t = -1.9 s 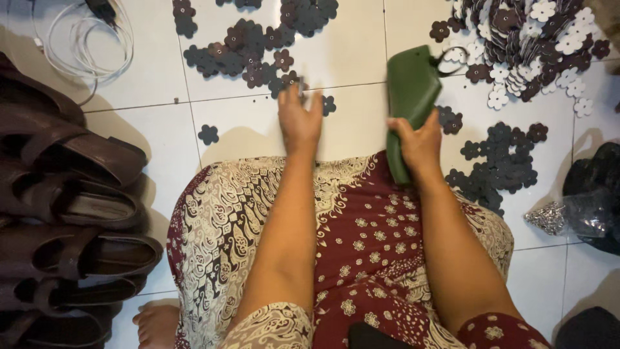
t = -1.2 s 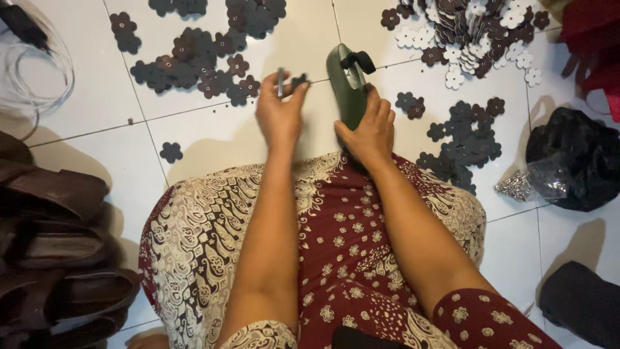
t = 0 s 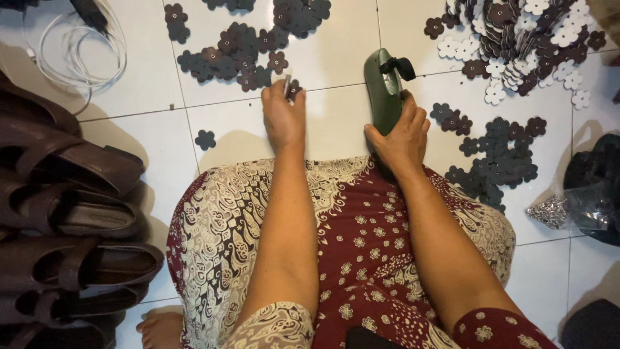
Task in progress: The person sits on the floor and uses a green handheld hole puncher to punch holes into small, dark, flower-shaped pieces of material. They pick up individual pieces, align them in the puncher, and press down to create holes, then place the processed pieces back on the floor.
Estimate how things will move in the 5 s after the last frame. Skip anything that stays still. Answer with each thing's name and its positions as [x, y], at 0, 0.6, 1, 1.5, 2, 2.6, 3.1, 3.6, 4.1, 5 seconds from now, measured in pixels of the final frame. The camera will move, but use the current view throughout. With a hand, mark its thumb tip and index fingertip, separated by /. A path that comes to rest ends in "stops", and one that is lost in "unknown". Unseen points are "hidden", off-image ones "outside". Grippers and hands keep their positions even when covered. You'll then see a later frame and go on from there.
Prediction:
green shoe last: [385, 99] [382, 97] [383, 97] [382, 97] [381, 97] [381, 97] [381, 97] [381, 97] [399, 100] [387, 106]
metal punch rod: [287, 87] [306, 91] [316, 99] [294, 85] [309, 95] [307, 96] [312, 96] [320, 98] [330, 101] [325, 100]
dark flower cutout: [294, 89] [321, 99] [330, 108] [330, 108] [330, 108] [330, 108] [330, 108] [330, 108] hidden hidden
left hand: [301, 96]/[288, 84] [314, 94]/[311, 88] [324, 104]/[316, 95] [303, 89]/[299, 73] [315, 92]/[304, 82] [310, 93]/[300, 84] [316, 94]/[308, 83] [332, 98]/[328, 90] stops
right hand: [368, 130]/[410, 93] [367, 129]/[408, 92] [367, 129]/[408, 92] [368, 128]/[407, 91] [367, 128]/[407, 91] [366, 129]/[407, 91] [366, 130]/[407, 92] [362, 132]/[406, 92] [364, 154]/[398, 105] [371, 140]/[409, 102]

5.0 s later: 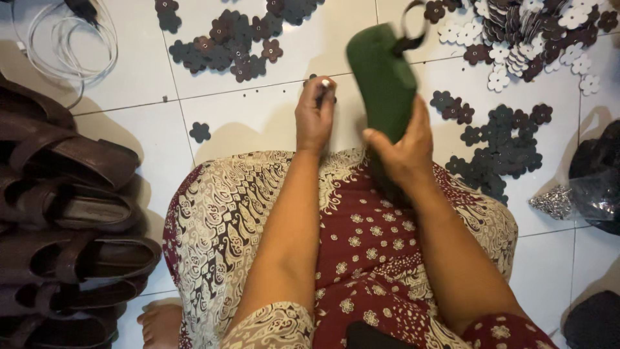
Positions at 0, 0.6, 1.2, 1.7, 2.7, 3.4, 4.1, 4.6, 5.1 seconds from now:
green shoe last: [387, 95] [398, 89] [415, 83] [416, 83] [413, 83] [408, 86] [360, 93] [359, 88] [425, 66]
metal punch rod: [323, 90] [315, 98] [355, 112] [290, 81] [290, 81] [304, 79] [317, 84] [314, 79] [309, 81]
dark flower cutout: hidden [327, 101] [370, 113] [376, 113] stops
dark flower cutout: [310, 80] [310, 80] [310, 80] [310, 80] [310, 80] [310, 80] hidden hidden [321, 88]
left hand: [330, 90]/[329, 82] [331, 109]/[314, 101] [367, 112]/[363, 106] [290, 77]/[279, 65] [291, 77]/[279, 67] [313, 80]/[309, 67] [321, 82]/[318, 69] [320, 81]/[318, 70] [323, 89]/[311, 80]
right hand: [370, 131]/[409, 91] [390, 101]/[395, 97] [406, 93]/[409, 90] [406, 93]/[408, 88] [403, 95]/[409, 91] [395, 101]/[408, 94] [353, 134]/[386, 78] [349, 127]/[387, 76] [405, 90]/[426, 70]

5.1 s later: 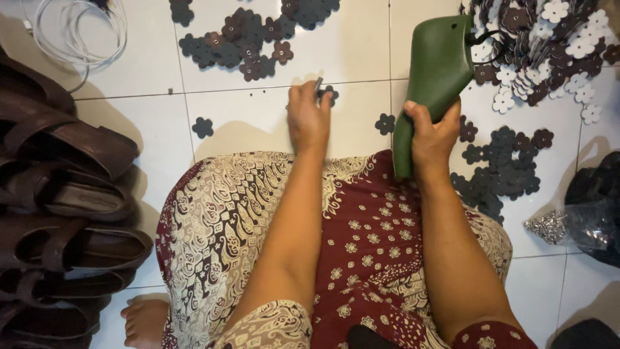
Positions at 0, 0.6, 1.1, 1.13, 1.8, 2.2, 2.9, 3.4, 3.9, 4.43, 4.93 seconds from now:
green shoe last: [434, 82] [409, 87] [407, 89] [408, 89] [407, 92] [405, 93] [402, 94] [397, 95] [370, 102] [361, 104] [437, 86]
metal punch rod: [317, 87] [324, 91] [324, 93] [324, 94] [310, 88] [315, 88] [319, 87] [330, 93] [332, 101] [325, 95] [319, 89]
left hand: [330, 96]/[319, 86] [332, 92]/[323, 95] [333, 101]/[323, 95] [332, 100]/[322, 95] [313, 84]/[307, 74] [320, 86]/[313, 76] [327, 86]/[322, 76] [340, 94]/[338, 85] [341, 98]/[341, 84] [340, 96]/[338, 83] [334, 100]/[318, 89]
right hand: [413, 105]/[434, 87] [389, 114]/[412, 90] [389, 114]/[410, 91] [389, 114]/[411, 90] [390, 113]/[409, 94] [388, 115]/[405, 95] [387, 117]/[408, 93] [378, 124]/[413, 84] [361, 150]/[402, 95] [361, 148]/[392, 93] [414, 110]/[434, 90]

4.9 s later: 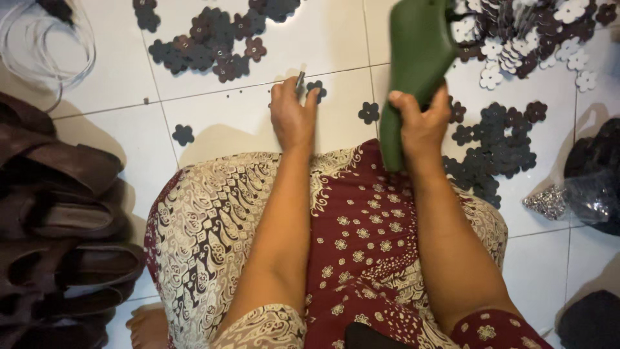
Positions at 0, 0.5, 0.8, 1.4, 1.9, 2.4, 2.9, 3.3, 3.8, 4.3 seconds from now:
green shoe last: [417, 68] [334, 94] [368, 82] [389, 73] [384, 80] [384, 76] [390, 94] stops
metal punch rod: [299, 82] [267, 75] [247, 70] [208, 61] [210, 67] [221, 67] [302, 153] [322, 145] [330, 141] [310, 119]
dark flower cutout: hidden hidden hidden hidden [225, 64] [222, 70] [329, 153] [340, 151] [349, 145] [347, 140]
left hand: [316, 92]/[299, 82] [332, 105]/[349, 93] [399, 112]/[420, 104] [231, 72]/[215, 65] [233, 72]/[209, 63] [244, 70]/[228, 69] [321, 157]/[320, 150] [333, 156]/[332, 147] [334, 157]/[335, 143] [329, 133]/[326, 126]
right hand: [396, 95]/[416, 72] [328, 141]/[361, 83] [356, 124]/[395, 72] [376, 98]/[394, 73] [371, 109]/[405, 70] [371, 110]/[410, 66] [343, 163]/[342, 145] [345, 157]/[350, 142] [346, 153]/[351, 131] [348, 144]/[359, 115]

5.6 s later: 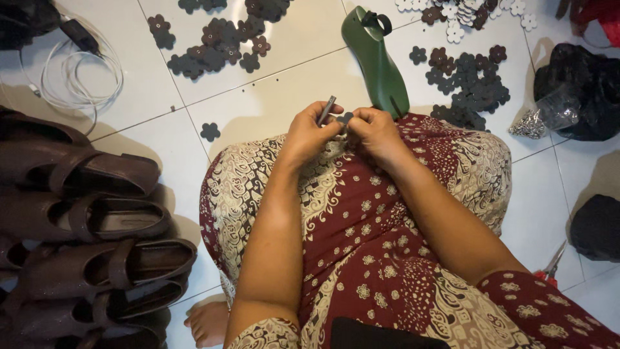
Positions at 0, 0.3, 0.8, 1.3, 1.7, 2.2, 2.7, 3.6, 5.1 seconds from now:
metal punch rod: [325, 111] [327, 113] [319, 108] [322, 108] [322, 111] [326, 115] [307, 108] [288, 86] [291, 85]
dark flower cutout: [345, 119] [346, 125] [342, 124] [346, 121] [346, 124] [345, 127] [326, 114] [319, 94] [319, 94]
left hand: [339, 124]/[340, 112] [341, 128]/[339, 118] [336, 121]/[332, 111] [341, 120]/[336, 108] [339, 124]/[336, 111] [339, 129]/[336, 116] [321, 117]/[314, 105] [299, 85]/[283, 74] [300, 88]/[282, 74]
right hand: [351, 121]/[348, 129] [351, 125]/[351, 133] [347, 124]/[344, 124] [349, 124]/[346, 124] [352, 123]/[349, 125] [348, 125]/[346, 130] [331, 115]/[330, 114] [351, 144]/[351, 134] [333, 148]/[329, 139]

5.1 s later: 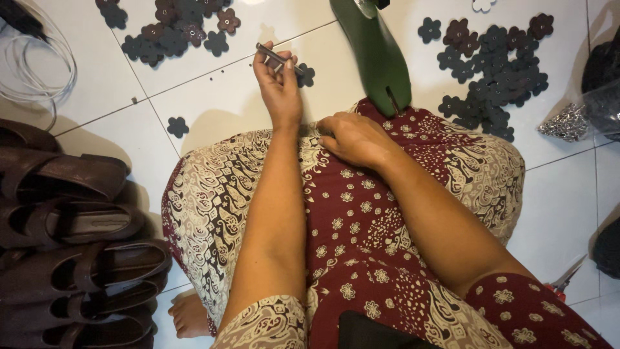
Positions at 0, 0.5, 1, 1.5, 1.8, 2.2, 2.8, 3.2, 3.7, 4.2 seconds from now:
green shoe last: [373, 48] [373, 48] [363, 26] [330, 49] [328, 57] [331, 55] [422, 7] [415, 1] outside outside
metal punch rod: [278, 59] [293, 59] [305, 61] [313, 60] [311, 63] [305, 52] [298, 61] [302, 57] [240, 44] [205, 49]
dark flower cutout: [305, 76] [305, 76] hidden hidden hidden hidden [304, 68] [311, 62] hidden hidden
left hand: [289, 63]/[268, 45] [303, 66]/[294, 48] [311, 69]/[306, 48] [314, 67]/[310, 50] [315, 65]/[309, 51] [308, 60]/[305, 44] [317, 73]/[298, 62] [326, 67]/[314, 63] [257, 39]/[248, 39] [220, 44]/[212, 49]
right hand: [322, 141]/[320, 128] [328, 125]/[328, 114] [358, 78]/[399, 26] [341, 115]/[371, 45] [341, 116]/[376, 47] [343, 108]/[372, 49] [407, 42]/[402, 51] [401, 36]/[394, 45] [421, 27]/[419, 26] [387, 39]/[392, 40]

